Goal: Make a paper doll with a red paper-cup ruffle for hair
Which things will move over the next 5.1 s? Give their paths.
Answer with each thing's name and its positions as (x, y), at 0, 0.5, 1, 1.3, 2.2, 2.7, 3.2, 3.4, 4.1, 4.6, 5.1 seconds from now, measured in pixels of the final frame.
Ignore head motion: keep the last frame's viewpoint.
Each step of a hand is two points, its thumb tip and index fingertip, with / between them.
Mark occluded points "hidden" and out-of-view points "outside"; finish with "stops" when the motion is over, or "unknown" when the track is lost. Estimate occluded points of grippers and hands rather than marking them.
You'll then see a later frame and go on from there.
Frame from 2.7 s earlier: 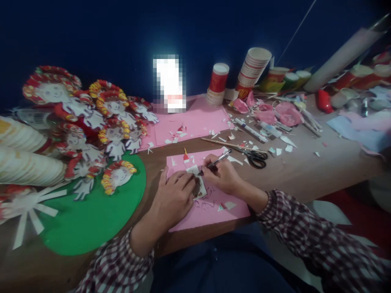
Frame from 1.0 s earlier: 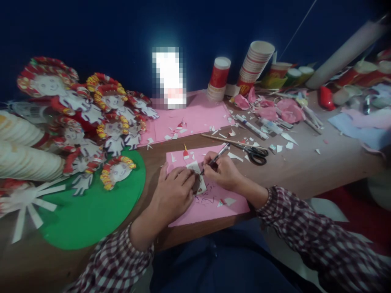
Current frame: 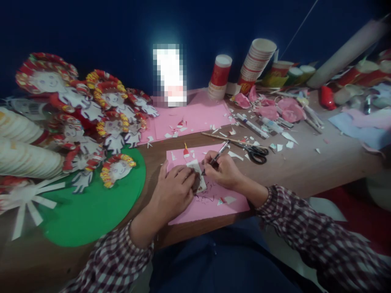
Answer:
black ballpoint pen: (216, 158) (215, 158) (215, 158) (217, 156) (215, 158) (215, 159) (215, 159) (215, 159) (214, 159) (219, 153) (227, 152)
right hand: (206, 167)/(207, 168) (205, 169)/(206, 169) (205, 169)/(206, 168) (206, 165)/(207, 167) (206, 168)/(207, 168) (206, 169)/(207, 169) (206, 169)/(207, 170) (206, 170)/(206, 170) (206, 171)/(206, 171) (207, 160)/(209, 163) (213, 157)/(214, 155)

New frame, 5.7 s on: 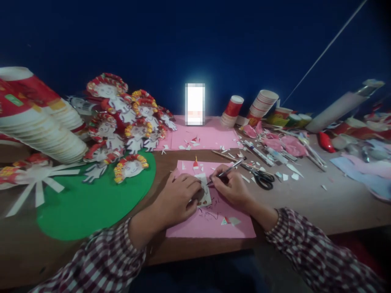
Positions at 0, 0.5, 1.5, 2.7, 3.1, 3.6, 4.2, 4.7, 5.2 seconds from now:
right hand: (213, 178)/(214, 180) (211, 181)/(210, 183) (210, 182)/(210, 183) (210, 183)/(211, 184) (211, 184)/(211, 185) (211, 185)/(211, 185) stops

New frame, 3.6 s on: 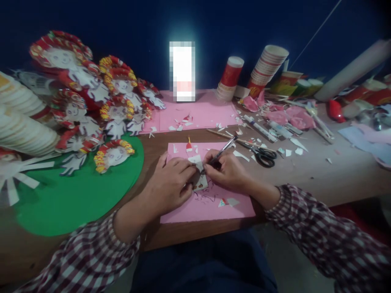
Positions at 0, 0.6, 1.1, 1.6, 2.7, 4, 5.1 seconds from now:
black ballpoint pen: (219, 155) (220, 154) (219, 154) (218, 154) (221, 151) (223, 157) (231, 175)
right hand: (205, 167)/(206, 167) (206, 168)/(206, 168) (206, 168)/(207, 169) (206, 168)/(208, 170) (207, 162)/(208, 163) (208, 170)/(209, 170) (209, 180)/(209, 179)

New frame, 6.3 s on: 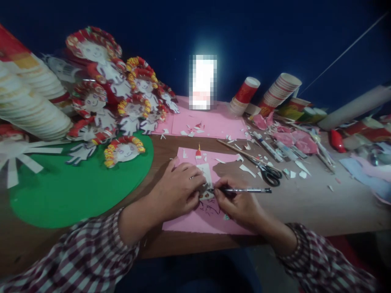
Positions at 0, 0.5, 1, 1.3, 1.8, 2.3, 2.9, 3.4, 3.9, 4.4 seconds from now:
right hand: (215, 191)/(215, 191) (217, 190)/(217, 191) (218, 190)/(218, 191) (218, 190)/(219, 191) (219, 186)/(220, 187) (218, 187)/(219, 188) (219, 188)/(220, 190) (219, 189)/(220, 190) (218, 189)/(220, 190) (220, 186)/(222, 187)

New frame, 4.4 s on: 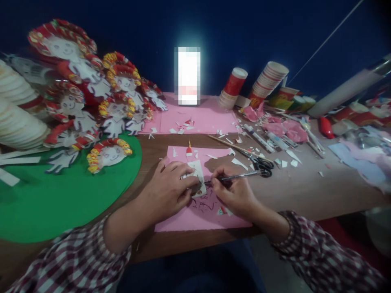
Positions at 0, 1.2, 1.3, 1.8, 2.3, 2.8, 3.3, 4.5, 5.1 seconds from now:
black ballpoint pen: (233, 177) (229, 180) (231, 180) (230, 180) (229, 180) (230, 181) (226, 180) (240, 169) (234, 172)
left hand: (187, 189)/(197, 185) (187, 190)/(197, 183) (188, 189)/(197, 183) (188, 189)/(197, 182) (188, 189)/(197, 182) (188, 189)/(197, 182) (189, 188)/(199, 185) (191, 192)/(195, 193) (189, 194)/(197, 193)
right hand: (212, 182)/(214, 183) (210, 185)/(210, 184) (210, 187)/(209, 185) (208, 186)/(207, 185) (207, 187)/(207, 185) (207, 188)/(208, 188) (208, 185)/(209, 185) (217, 174)/(219, 176) (214, 180)/(215, 180)

